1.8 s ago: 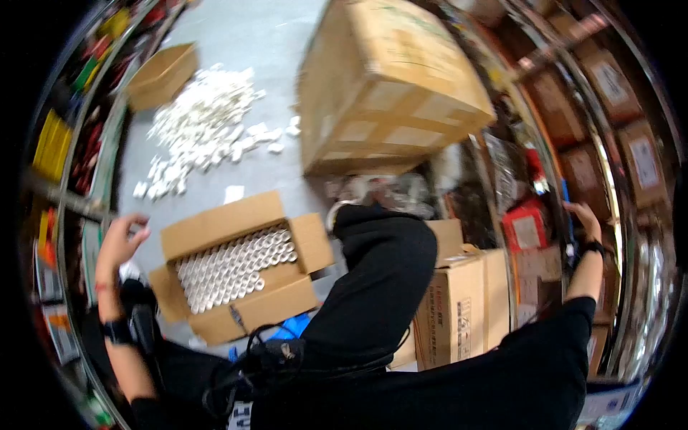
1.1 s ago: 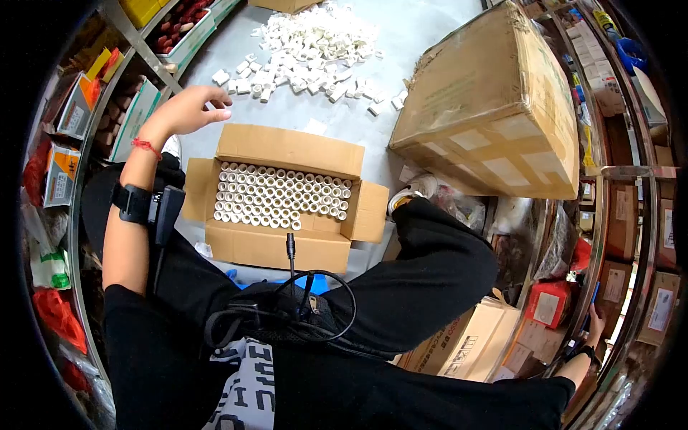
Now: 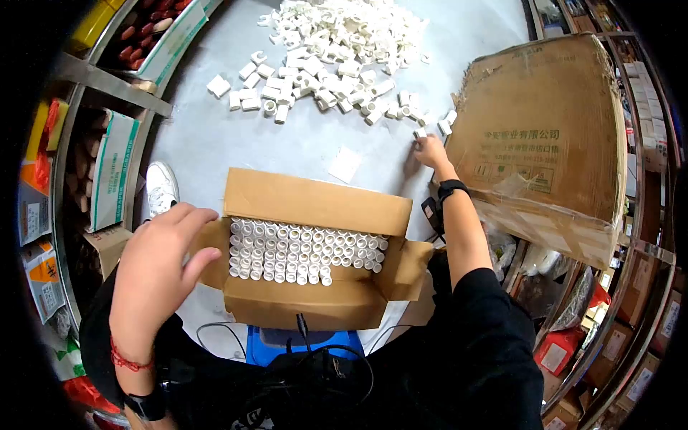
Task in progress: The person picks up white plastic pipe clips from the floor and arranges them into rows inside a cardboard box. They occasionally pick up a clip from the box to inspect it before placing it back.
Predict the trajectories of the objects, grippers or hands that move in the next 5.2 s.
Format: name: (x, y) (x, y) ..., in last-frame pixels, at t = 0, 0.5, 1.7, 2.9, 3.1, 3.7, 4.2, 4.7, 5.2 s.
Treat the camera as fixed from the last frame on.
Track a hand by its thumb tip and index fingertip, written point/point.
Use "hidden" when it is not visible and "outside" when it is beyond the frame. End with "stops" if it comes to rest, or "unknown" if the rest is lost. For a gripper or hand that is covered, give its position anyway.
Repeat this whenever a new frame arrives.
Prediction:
white plastic pipe clip: (420, 134) (445, 148) (344, 278) (336, 273) (336, 273) (336, 273) (336, 273) (336, 273) hidden
white plastic pipe clip: hidden hidden hidden hidden hidden (379, 127) (307, 286) (324, 355) (345, 283)
left hand: (209, 253)/(207, 218) (290, 285)/(277, 244) (313, 387)/(304, 346) (241, 326)/(245, 291) (199, 300)/(194, 263) (179, 266)/(175, 228) (252, 305)/(271, 260) (293, 365)/(276, 341) (252, 336)/(240, 299)
right hand: (418, 151)/(417, 142) (462, 173)/(469, 164) (342, 281)/(350, 274) (342, 248)/(348, 254) (368, 163)/(371, 163) (373, 129)/(381, 117) (353, 291)/(366, 253) (349, 332)/(338, 315) (345, 283)/(359, 280)

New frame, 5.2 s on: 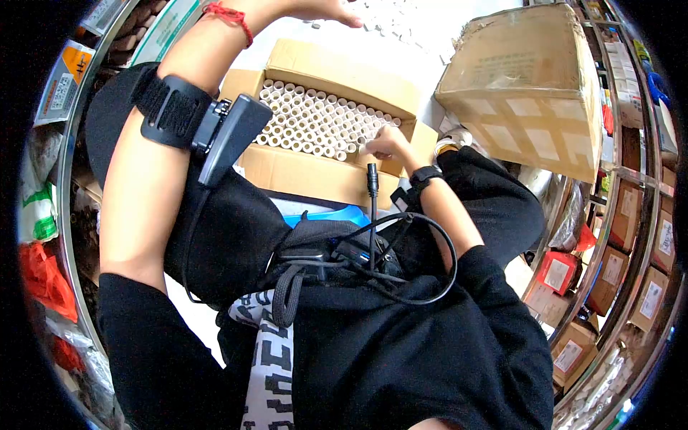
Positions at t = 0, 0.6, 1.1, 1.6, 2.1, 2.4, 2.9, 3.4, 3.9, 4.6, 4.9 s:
white plastic pipe clip: (363, 149) (352, 158) (350, 158) (350, 158) (350, 158) (350, 158) (350, 158) (350, 158) hidden hidden hidden
white plastic pipe clip: hidden hidden hidden (386, 39) outside outside (453, 33) (385, 124) (361, 156) (357, 155) (366, 147)
left hand: (352, 22)/outside (347, 24)/(354, 4) (339, 20)/outside (305, 15)/outside outside outside/(419, 4) (446, 14)/(437, 27) (411, 3)/(390, 1) (409, 18)/(386, 16) (402, 27)/(386, 23) (392, 25)/(379, 19)
right hand: (363, 149)/(376, 149) (349, 159)/(356, 158) (372, 89)/(376, 97) (385, 48)/(391, 40) (400, 5)/(391, 5) (468, 14)/(456, 5) (468, 44)/(482, 31) (388, 124)/(395, 122) (363, 154)/(375, 157) (358, 151)/(364, 157) (372, 142)/(377, 147)

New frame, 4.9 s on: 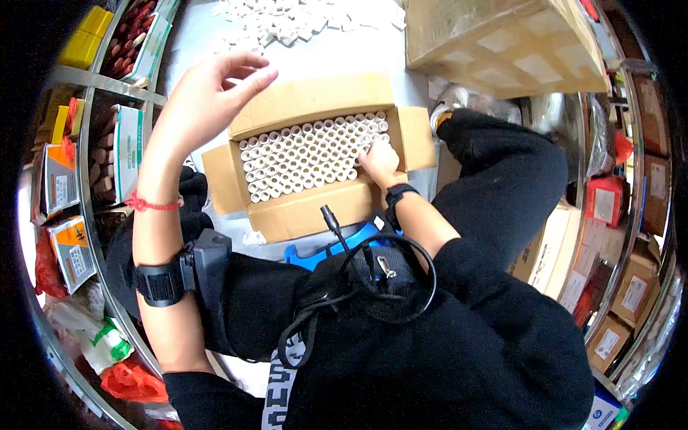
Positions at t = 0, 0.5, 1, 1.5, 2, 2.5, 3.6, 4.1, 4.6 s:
white plastic pipe clip: hidden hidden (345, 26) (351, 23) (364, 170) (354, 172) hidden hidden hidden
white plastic pipe clip: hidden hidden hidden hidden hidden hidden (340, 30) (369, 154) (368, 151)
left hand: (271, 75)/(264, 69) (222, 100)/(219, 89) (215, 92)/(212, 76) (227, 70)/(225, 52) (221, 68)/(215, 62) (211, 71)/(204, 63) (169, 71)/(165, 54) (173, 84)/(169, 77) (183, 88)/(176, 82)
right hand: (363, 150)/(371, 151) (353, 52)/(358, 43) (349, 37)/(346, 20) (357, 26)/(351, 19) (367, 172)/(363, 165) (354, 178)/(359, 176) (342, 32)/(348, 29) (370, 158)/(375, 146) (368, 151)/(375, 143)

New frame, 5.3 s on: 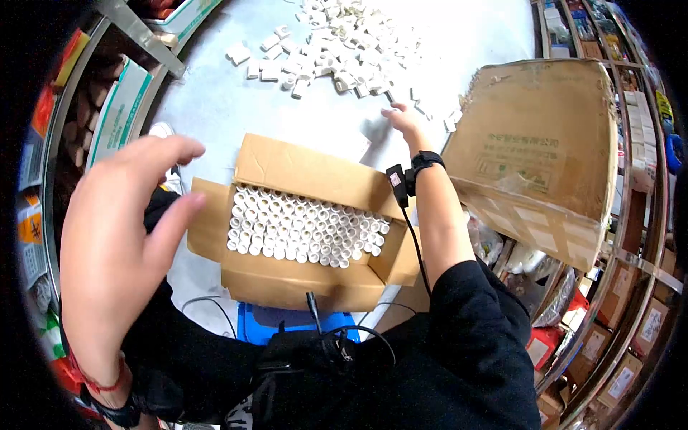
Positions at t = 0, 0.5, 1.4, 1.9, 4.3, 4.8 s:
white plastic pipe clip: (388, 111) (399, 98) (348, 266) hidden hidden hidden
left hand: (176, 199)/(181, 146) (187, 201)/(197, 147) (295, 268)/(279, 219) (231, 246)/(233, 193) unknown
right hand: (382, 112)/(390, 105) (410, 102)/(403, 103) (342, 270)/(347, 272) (394, 144)/(394, 140) unknown

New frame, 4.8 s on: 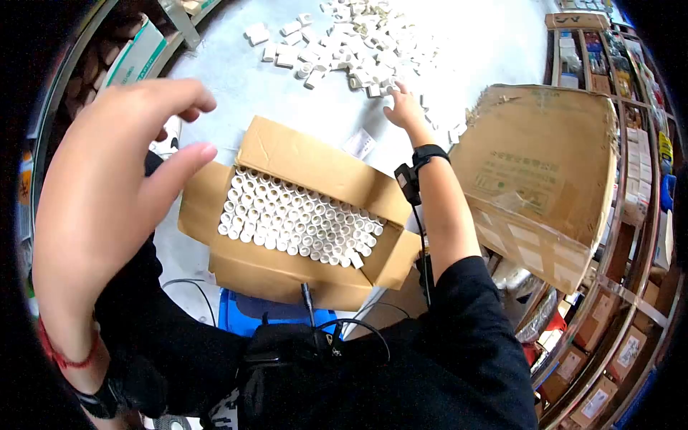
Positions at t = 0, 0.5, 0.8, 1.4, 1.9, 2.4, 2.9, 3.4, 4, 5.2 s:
white plastic pipe clip: (393, 90) (407, 116) (493, 245) (524, 254) (522, 263) (414, 271) (362, 263) (360, 261) hidden hidden
white plastic pipe clip: hidden hidden hidden hidden hidden hidden hidden hidden (340, 258) (317, 240)
left hand: (182, 150)/(196, 97) (229, 157)/(247, 114) (352, 257)/(353, 235) (356, 272)/(358, 269) (352, 268)/(352, 262) (343, 262)/(353, 260) (306, 239)/(310, 237) (296, 236)/(299, 234) (360, 236)/(358, 255) (332, 229)/(334, 228)
right hand: (386, 110)/(391, 93) (404, 121)/(412, 119) (503, 240)/(501, 237) (535, 264)/(529, 256) (528, 272)/(524, 266) (415, 265)/(418, 268) (369, 269)/(369, 266) (368, 274)/(367, 269) (347, 278)/(343, 262) (365, 262)/(364, 257)

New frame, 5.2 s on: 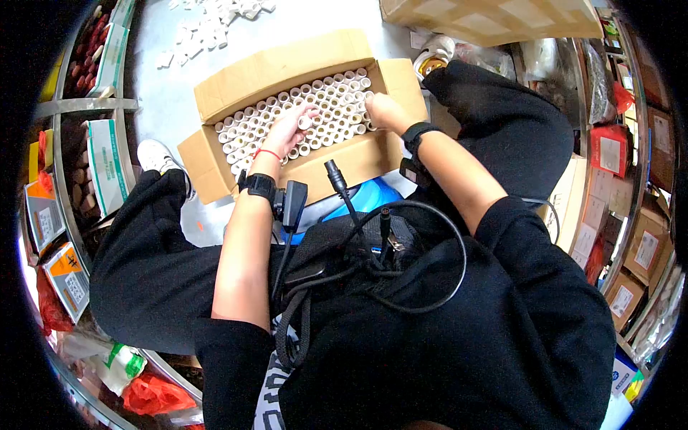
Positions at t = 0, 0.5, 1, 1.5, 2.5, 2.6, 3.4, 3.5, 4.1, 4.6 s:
white plastic pipe clip: (304, 123) (326, 95) (366, 132) (361, 130) hidden hidden hidden hidden hidden hidden
white plastic pipe clip: hidden hidden hidden hidden hidden hidden hidden (360, 101) (281, 113) (230, 135)
left hand: (305, 103)/(313, 104) (315, 82)/(332, 92) (304, 100)/(316, 108) (302, 103)/(315, 113) (298, 107)/(310, 117) (299, 107)/(310, 118) (294, 114)/(304, 122) (292, 115)/(302, 122) (207, 153)/(199, 154) (221, 163)/(220, 157)
right hand: (371, 115)/(369, 112) (329, 106)/(332, 85) (359, 135)/(370, 129) (357, 134)/(368, 128) (375, 115)/(372, 112) (371, 114)/(369, 113) (370, 119)/(368, 112) (370, 120)/(369, 111) (288, 109)/(297, 101) (225, 134)/(231, 133)

